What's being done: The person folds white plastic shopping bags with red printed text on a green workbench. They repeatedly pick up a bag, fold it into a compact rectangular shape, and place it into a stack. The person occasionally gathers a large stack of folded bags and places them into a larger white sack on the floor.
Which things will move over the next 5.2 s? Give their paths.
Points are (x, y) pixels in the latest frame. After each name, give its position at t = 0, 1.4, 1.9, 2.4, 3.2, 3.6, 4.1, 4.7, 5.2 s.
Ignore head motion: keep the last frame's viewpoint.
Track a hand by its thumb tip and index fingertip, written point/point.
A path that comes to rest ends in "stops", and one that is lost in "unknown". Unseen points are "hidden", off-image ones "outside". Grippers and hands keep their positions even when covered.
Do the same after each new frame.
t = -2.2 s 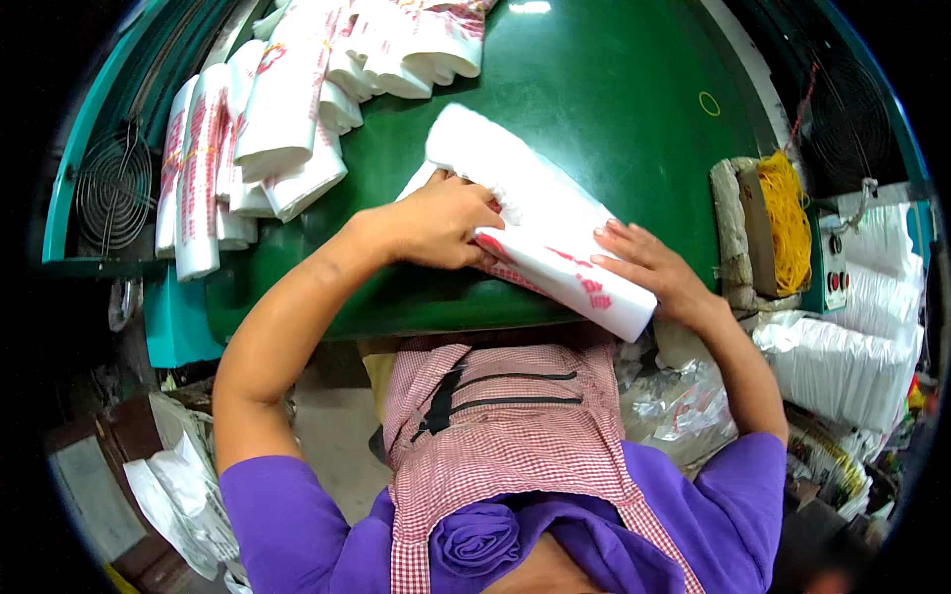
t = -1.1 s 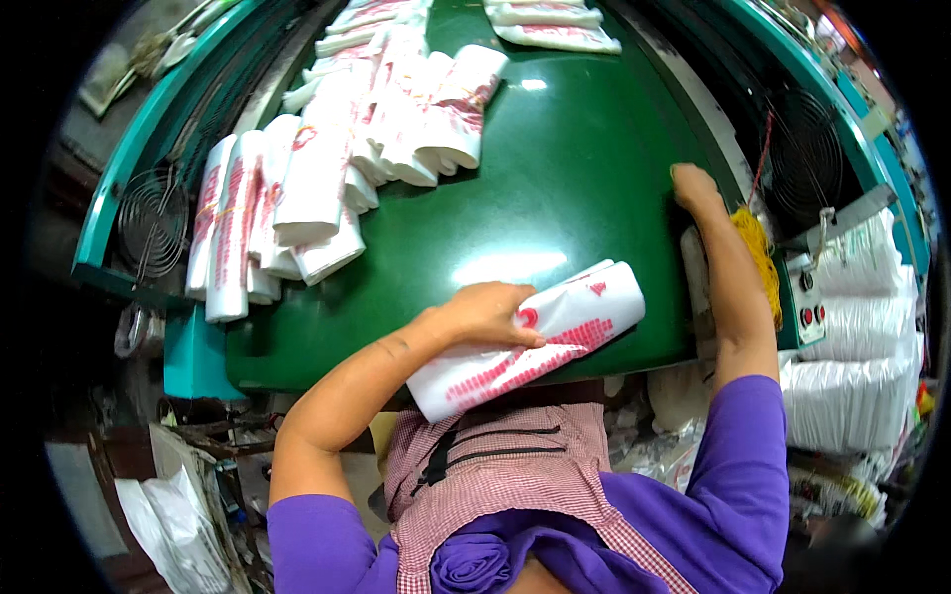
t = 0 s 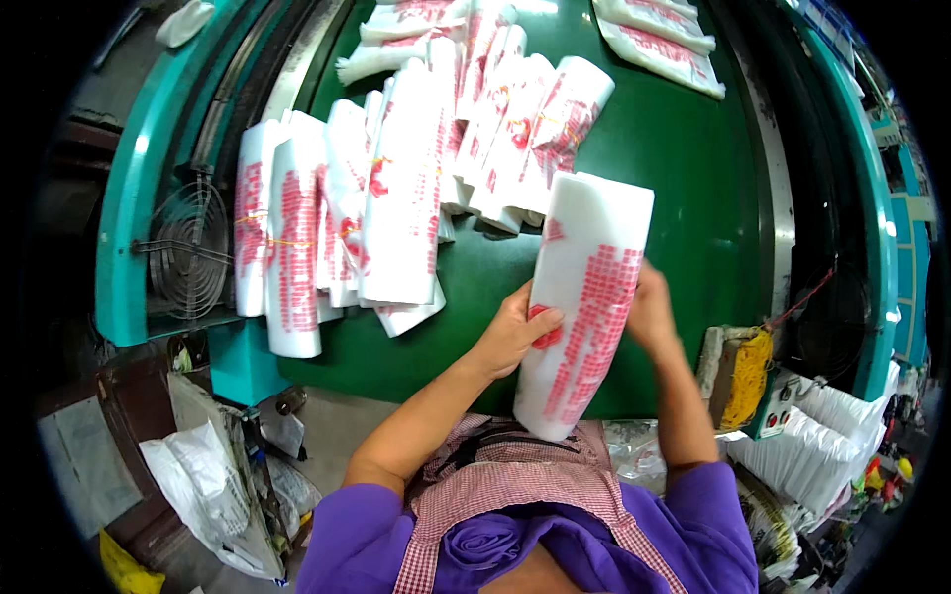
folded white bag bundle with red print: (585, 301) (628, 205) (576, 167) (606, 181) (600, 179) (612, 192) hidden hidden hidden
large stack of folded bag bundles: (513, 134) (513, 134) (528, 122) (541, 158) (520, 158) (533, 160) (584, 281) (581, 300) (544, 317)
folded white bag bundle with red print: (404, 186) (404, 186) (404, 186) (404, 186) (404, 186) (404, 186) (449, 286) (412, 292) (546, 209)
left hand: (561, 312)/(566, 285) (603, 170)/(593, 151) (506, 107)/(509, 108) (521, 190)/(501, 143) (464, 150)/(394, 114) (502, 176)/(446, 127) (490, 338)/(463, 294) (404, 349)/(382, 315) (528, 208)/(541, 200)
right hand: (604, 277)/(608, 273) (626, 206)/(631, 195) (540, 150)/(608, 124) (558, 183)/(616, 137) (559, 173)/(613, 130) (564, 172)/(594, 113) (605, 252)/(588, 181) (600, 260)/(578, 192) (527, 299)/(523, 268)

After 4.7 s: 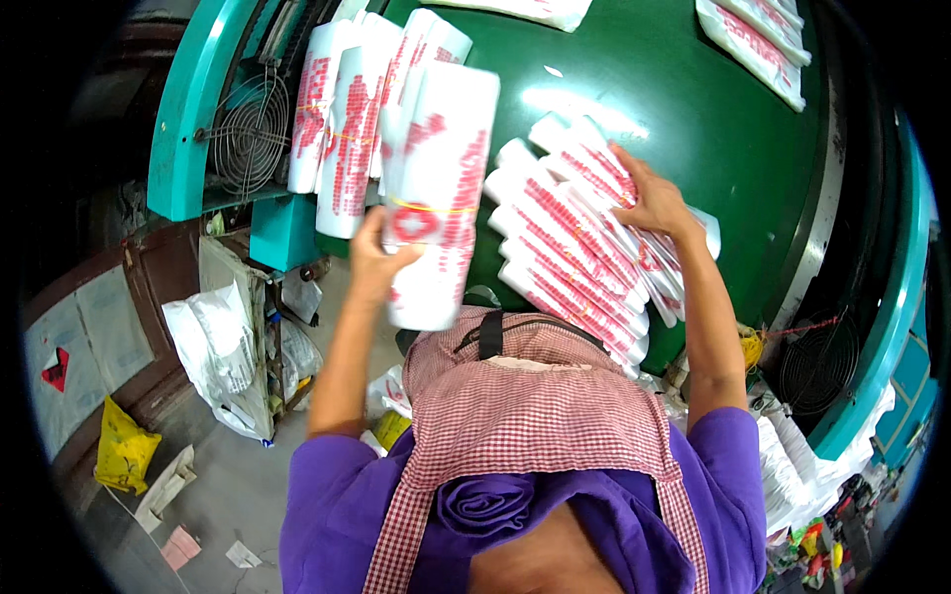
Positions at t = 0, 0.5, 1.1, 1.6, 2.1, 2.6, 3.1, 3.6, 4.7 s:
large stack of folded bag bundles: (587, 245) (550, 248) (540, 232) (538, 233) (541, 226) (539, 209) (543, 208) (541, 210) (546, 185)
folded white bag bundle with red print: (438, 200) (579, 148) (525, 134) (535, 131) hidden hidden hidden hidden hidden
folded white bag bundle with red print: (351, 138) (351, 138) (351, 138) (349, 93) (570, 99) (557, 112) (554, 111) (548, 110) (576, 108)
folded white bag bundle with red print: (312, 107) (312, 107) (312, 107) (312, 107) (312, 107) (312, 104) (358, 93) (407, 87) (577, 80)
left hand: (420, 250)/(407, 215) (565, 145)/(579, 140) (449, 152)/(449, 128) (330, 162)/(312, 139) (525, 101)/(550, 91) (340, 129)/(322, 98) (353, 130)/(355, 91) (394, 134)/(372, 109) (457, 113)/(459, 86)
right hand: (616, 213)/(616, 146) (540, 229)/(544, 199) (550, 150)/(573, 132) (558, 140)/(581, 123) (558, 146)/(573, 129) (575, 122)/(590, 110) (572, 121)/(590, 106) (573, 122)/(585, 108) (703, 152)/(677, 133)

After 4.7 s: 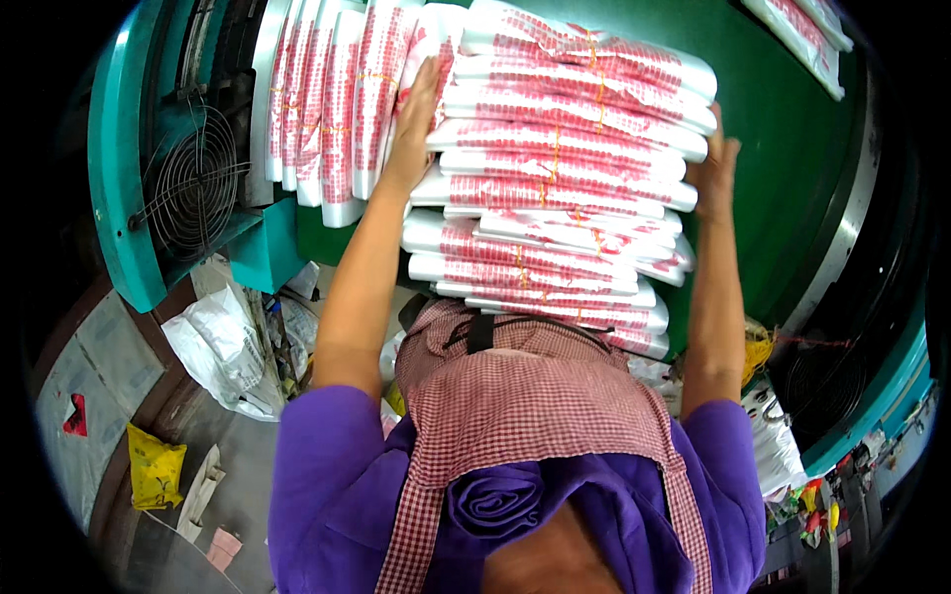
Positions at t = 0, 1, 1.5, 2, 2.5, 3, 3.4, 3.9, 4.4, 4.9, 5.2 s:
large stack of folded bag bundles: (553, 190) (555, 211) (547, 233) (547, 221) (553, 201) (555, 189) (562, 188) (582, 260) (526, 285) (499, 304) (398, 370)
left hand: (436, 97)/(436, 59) (435, 235)/(439, 205) (477, 286)/(504, 281) (483, 254)/(507, 234) (536, 178)/(584, 159) (524, 197)/(554, 154) (444, 334)/(443, 324) (501, 225)/(491, 219) (509, 289)/(466, 193) (507, 294)/(475, 187) (417, 360)/(352, 257)
right hand: (736, 139)/(704, 105) (652, 315)/(646, 283) (606, 290)/(655, 275) (548, 271)/(548, 213) (543, 282)/(538, 222) (550, 229)/(561, 188) (538, 66)/(561, 17) (659, 209)/(705, 161) (608, 317)/(645, 292) (617, 296)/(649, 264) (591, 321)/(655, 263)

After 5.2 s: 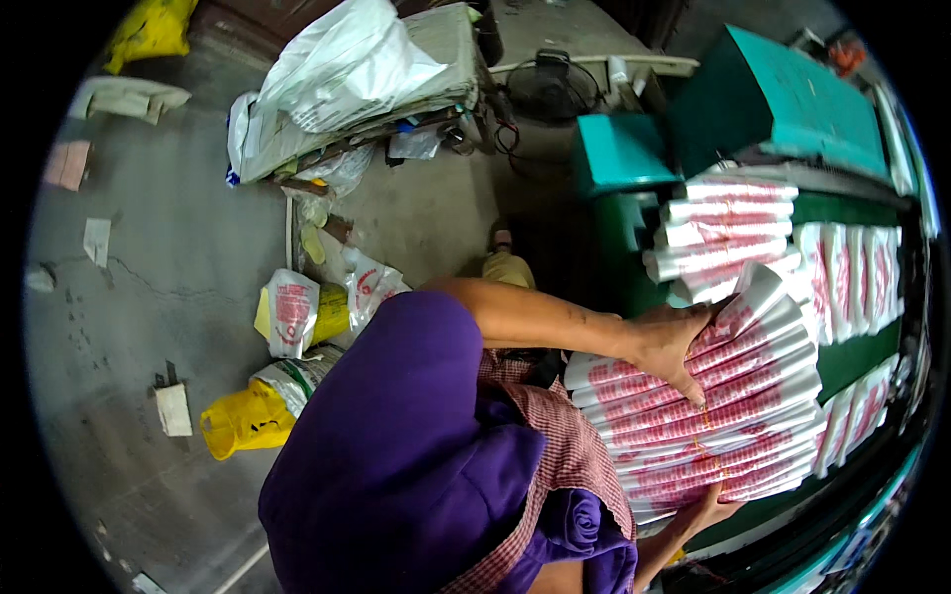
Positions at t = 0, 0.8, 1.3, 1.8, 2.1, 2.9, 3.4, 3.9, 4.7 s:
large stack of folded bag bundles: (698, 404) hidden (150, 181) (157, 57) (183, 14) stops
large white woven sack: (345, 67) (345, 67) (345, 67) (345, 67) (410, 101) (259, 9) (257, 41) (311, 58) (290, 62)

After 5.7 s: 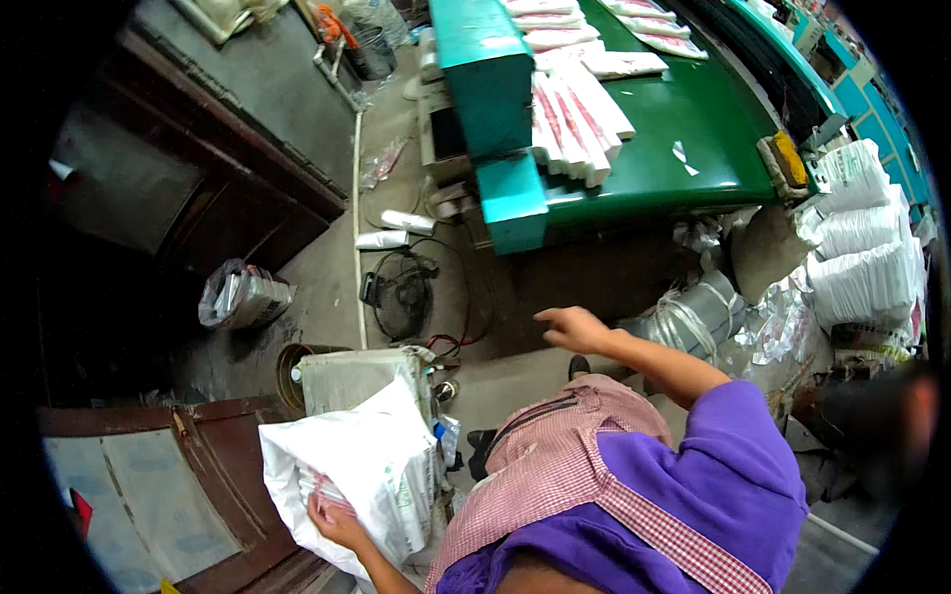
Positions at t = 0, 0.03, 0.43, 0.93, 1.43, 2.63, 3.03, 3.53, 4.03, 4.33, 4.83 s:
small row of folded bag bundles: (569, 122) (569, 122) (569, 122) (569, 122) (557, 128) (552, 111) (552, 111) (552, 111) (555, 131) (559, 132) (545, 70)
folded white bag bundle with red print: (624, 64) (624, 64) (624, 64) (624, 64) (615, 79) (624, 167) (624, 167) (624, 167) (624, 167) (619, 160) (584, 94)
large white woven sack: (354, 472) (353, 474) (432, 441) stops
pile of flat white printed bags: (550, 22) (550, 22) (550, 22) (550, 22) (550, 22) (544, 65) (627, 96) (659, 112) (648, 69) stops
left hand: (329, 503)/(317, 493) (324, 508)/(310, 499) (523, 310)/(521, 284) (652, 162)/(649, 142) (605, 155)/(577, 133) (552, 70)/(548, 72) (615, 72)/(610, 68) (642, 51)/(643, 39) (568, 147)/(532, 126) (569, 163)/(516, 142) (572, 98)/(552, 75)
right hand: (547, 337)/(536, 317) (567, 327)/(558, 308) (652, 236)/(649, 220) (683, 146)/(680, 138) (624, 82)/(615, 67) (552, 37)/(547, 36) (619, 121)/(608, 108) (623, 56)/(620, 57) (619, 79)/(614, 77) (626, 149)/(623, 129) (568, 87)/(561, 74)

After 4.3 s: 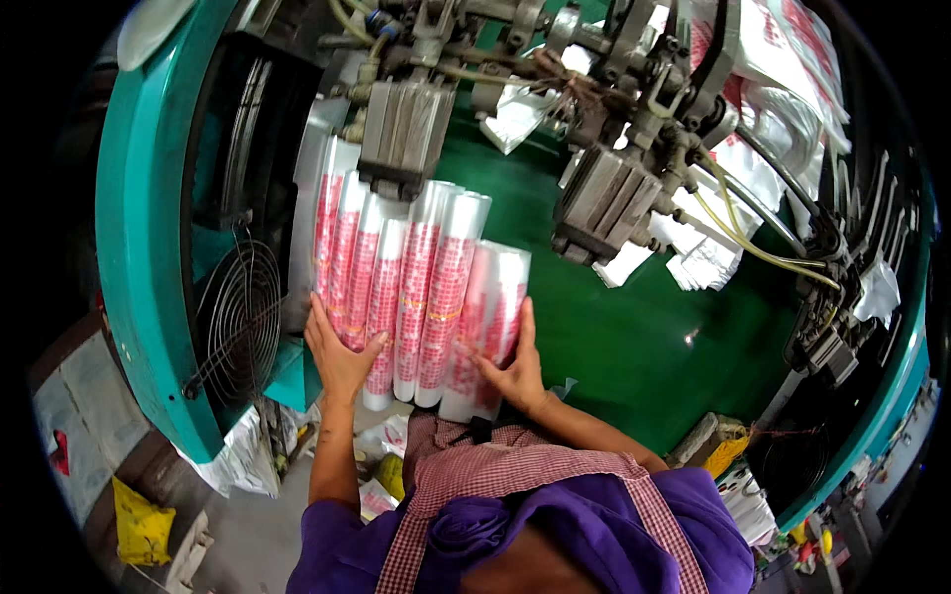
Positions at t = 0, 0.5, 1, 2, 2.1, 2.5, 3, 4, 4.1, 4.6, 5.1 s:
small row of folded bag bundles: (389, 290) (410, 176) (434, 158) (475, 339) stops
folded white bag bundle with red print: (487, 330) (493, 227) (517, 189) (548, 362) stops
white handled bag pack with red print: hidden (670, 204) (699, 173) (603, 424) (600, 424) (588, 425) (594, 402) (589, 496) (584, 490) (569, 454) (571, 437)
left hand: (382, 335)/(312, 294) (451, 239)/(426, 188) (472, 263)/(479, 244) (473, 409)/(497, 404) (467, 416)/(492, 417) (484, 392)/(501, 391) (567, 349)/(564, 336) (552, 424)/(571, 408) (535, 396)/(548, 383) (572, 391)/(573, 380) (512, 429)/(545, 429)
right hand: (476, 359)/(529, 300) (472, 199)/(493, 148) (669, 240)/(662, 212) (589, 445)/(610, 412) (584, 448)/(597, 422) (599, 441)/(600, 429) (586, 364)/(598, 348) (622, 434)/(648, 396) (603, 442)/(638, 409) (604, 451)/(600, 445) (565, 406)/(574, 392)

